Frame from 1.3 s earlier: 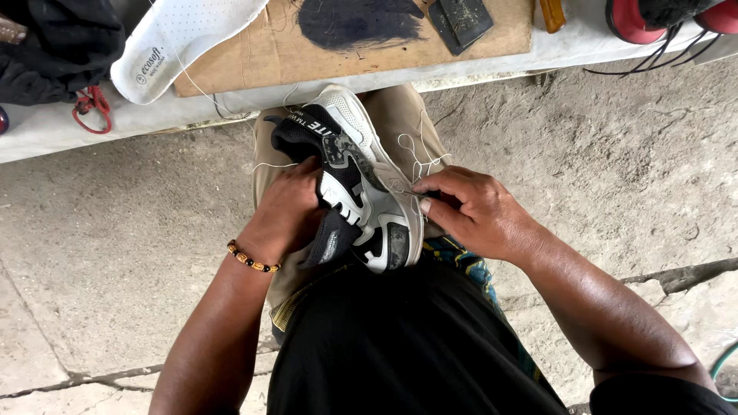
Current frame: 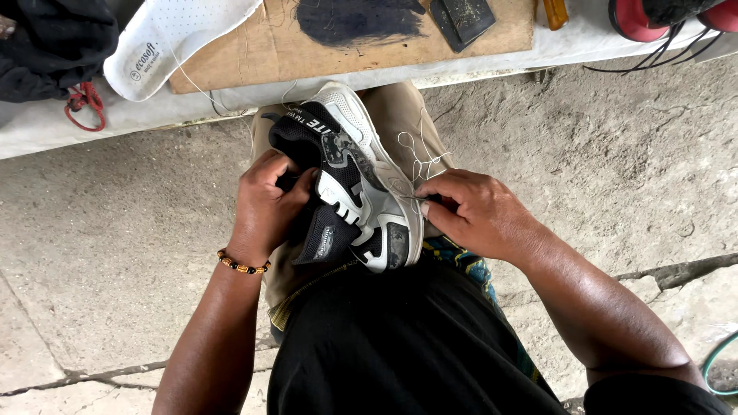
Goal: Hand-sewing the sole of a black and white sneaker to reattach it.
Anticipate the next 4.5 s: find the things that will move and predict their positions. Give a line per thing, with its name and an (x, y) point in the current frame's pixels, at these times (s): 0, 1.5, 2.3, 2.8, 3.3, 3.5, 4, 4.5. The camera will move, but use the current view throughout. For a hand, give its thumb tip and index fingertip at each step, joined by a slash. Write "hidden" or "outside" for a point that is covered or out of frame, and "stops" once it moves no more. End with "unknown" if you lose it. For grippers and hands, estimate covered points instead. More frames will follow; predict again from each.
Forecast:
red-handled sewing awl: (444, 202) (442, 200) (446, 201) (438, 196) (424, 191) (450, 188) (437, 186) (442, 190)
left hand: (316, 170)/(300, 180) (300, 172)/(310, 159) (325, 203)/(331, 173) (326, 205)/(333, 182) (328, 200)/(331, 185) (334, 199)/(334, 185) (309, 172)/(287, 183) (306, 172)/(286, 187)
right hand: (425, 201)/(416, 192) (418, 203)/(410, 189) (425, 202)/(417, 187) (415, 197)/(407, 186) (410, 200)/(400, 196) (450, 172)/(433, 169) (421, 178)/(411, 172) (418, 194)/(409, 184)

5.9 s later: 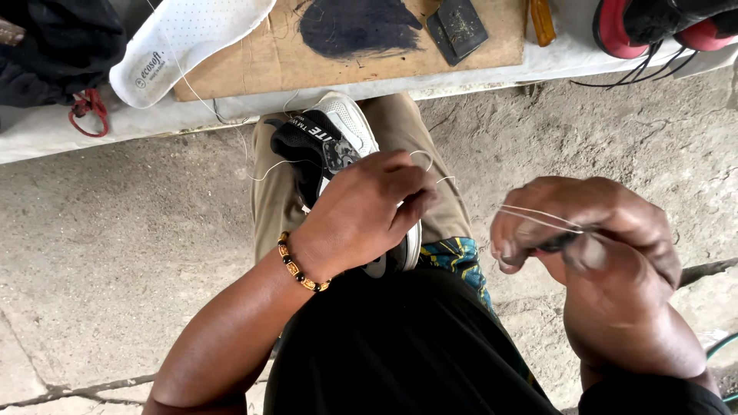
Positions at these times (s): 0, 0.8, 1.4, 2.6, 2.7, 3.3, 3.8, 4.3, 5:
black and white sneaker: (338, 159) (335, 153) (363, 204) (347, 187) (347, 188) (350, 185) stops
red-handled sewing awl: (553, 244) (518, 190) (519, 167) (462, 160) (449, 178) (451, 203) (422, 201) (419, 200) (469, 189)
white sewing thread: (530, 214) (446, 173) (441, 181) (414, 148) (415, 147) (427, 155) (429, 152) (431, 146) (431, 161)
left hand: (434, 193)/(417, 196) (431, 200)/(428, 192) (355, 128)/(361, 103) (314, 188)/(318, 182) (315, 188)/(321, 181) (302, 182)/(285, 189) (279, 184)/(282, 181) (296, 193)/(265, 198) (323, 140)/(318, 148)
right hand: (575, 246)/(535, 235) (504, 200)/(488, 178) (492, 164)/(482, 160) (451, 159)/(450, 122) (434, 170)/(417, 143) (426, 209)/(414, 202) (391, 205)/(419, 195) (393, 206)/(421, 198) (448, 195)/(437, 174)

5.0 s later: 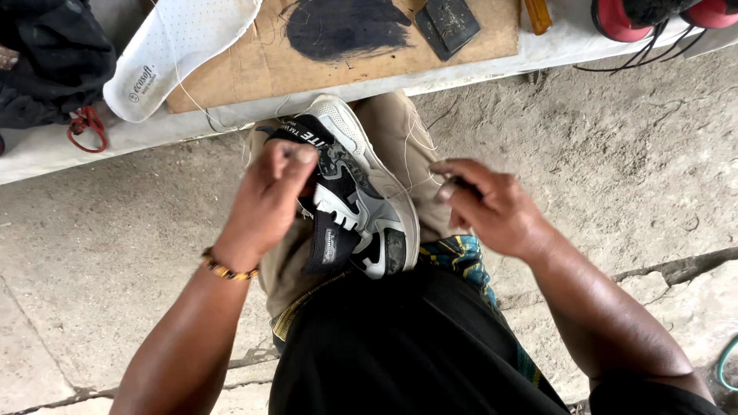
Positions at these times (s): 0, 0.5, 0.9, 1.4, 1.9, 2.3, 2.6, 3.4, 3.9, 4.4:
red-handled sewing awl: (465, 187) (441, 205) (441, 212) (434, 215) (433, 214) (433, 212) (433, 213) (433, 213) (430, 211) (407, 207)
left hand: (311, 145)/(310, 152) (330, 163)/(322, 191) (353, 210)/(367, 196) (367, 221)/(373, 202) (362, 210)/(365, 193) (362, 211)/(364, 194) (362, 211)/(364, 195) (354, 211)/(362, 204) (357, 210)/(367, 199) (362, 210)/(370, 196)
right hand: (443, 193)/(432, 172) (430, 205)/(416, 195) (422, 211)/(409, 194) (416, 211)/(402, 192) (414, 212)/(399, 194) (416, 208)/(399, 191) (415, 211)/(399, 195) (419, 209)/(397, 197) (423, 203)/(400, 195) (415, 207)/(404, 199)

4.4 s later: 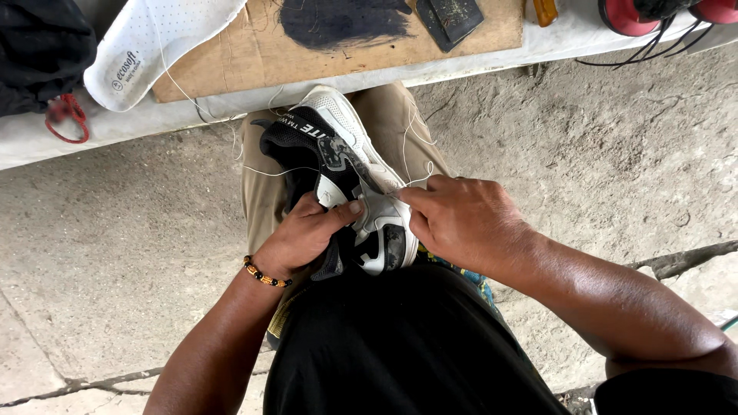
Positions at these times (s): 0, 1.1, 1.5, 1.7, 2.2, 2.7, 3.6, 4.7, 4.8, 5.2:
red-handled sewing awl: (406, 204) (406, 197) (401, 199) (413, 194) (411, 198) (413, 197) (401, 197) (424, 192) (423, 203) (427, 200)
white sewing thread: (413, 173) (413, 173) (413, 173) (413, 173) (413, 173) (402, 155) (404, 147) (406, 156) (404, 175) (409, 183)
left hand: (359, 206)/(368, 191) (356, 212)/(365, 206) (358, 208)/(369, 205) (323, 196)/(330, 187) (325, 201)/(335, 183) (278, 163)/(253, 164) (291, 166)/(296, 162) (340, 225)/(319, 197) (338, 216)/(321, 191) (264, 175)/(249, 192)
right hand: (415, 204)/(402, 195) (402, 204)/(405, 195) (402, 203)/(402, 200) (401, 199)/(404, 191) (402, 205)/(403, 190) (402, 204)/(401, 188) (402, 202)/(406, 192) (392, 200)/(405, 196) (416, 199)/(407, 210) (418, 209)/(405, 202)

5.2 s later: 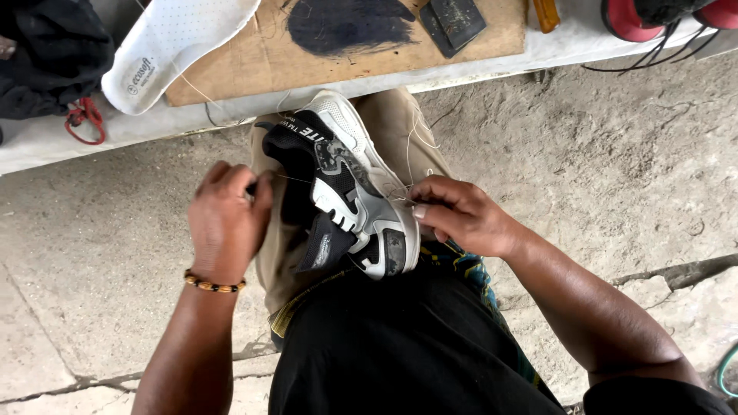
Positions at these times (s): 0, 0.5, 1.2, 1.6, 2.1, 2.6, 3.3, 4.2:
red-handled sewing awl: (429, 203) (431, 199) (438, 194) (428, 192) (433, 195) (449, 181) (449, 185) (501, 229)
white sewing thread: (408, 184) (403, 189) (412, 186) (402, 186) (404, 187) (413, 182) (411, 185) (425, 184)
left hand: (269, 177)/(255, 194) (264, 176)/(247, 193) (275, 180)/(259, 192) (320, 204)/(316, 190) (316, 196)/(316, 176) (320, 193)/(315, 177) (324, 191)/(315, 175) (313, 191)/(312, 172)
right hand: (420, 212)/(407, 205) (417, 199)/(409, 185) (431, 196)/(425, 186) (408, 194)/(402, 188) (411, 190)/(405, 188) (429, 188)/(421, 176) (433, 183)/(428, 179) (498, 210)/(506, 233)

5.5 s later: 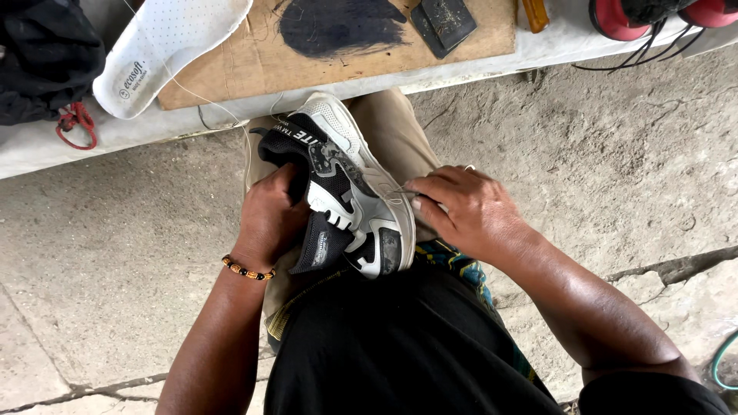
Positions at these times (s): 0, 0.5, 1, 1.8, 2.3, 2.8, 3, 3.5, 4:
red-handled sewing awl: (431, 201) (429, 200) (430, 199) (503, 193) (582, 117) (442, 185) (502, 139) (425, 188) (466, 189)
white sewing thread: (399, 191) (397, 192) (394, 196) (440, 173) (469, 131) (408, 185) (419, 168) (406, 185) (419, 192)
left hand: (316, 190)/(308, 177) (315, 188)/(307, 174) (317, 188)/(308, 176) (316, 185)/(311, 175) (314, 182)/(310, 172) (268, 190)/(258, 204) (262, 187)/(259, 196) (286, 194)/(286, 196) (315, 209)/(309, 203)
right hand: (416, 195)/(409, 187) (413, 197)/(408, 185) (407, 199)/(396, 185) (515, 175)/(484, 172) (599, 107)/outside (425, 181)/(424, 181) (489, 128)/(491, 131) (412, 188)/(409, 179) (442, 189)/(426, 178)

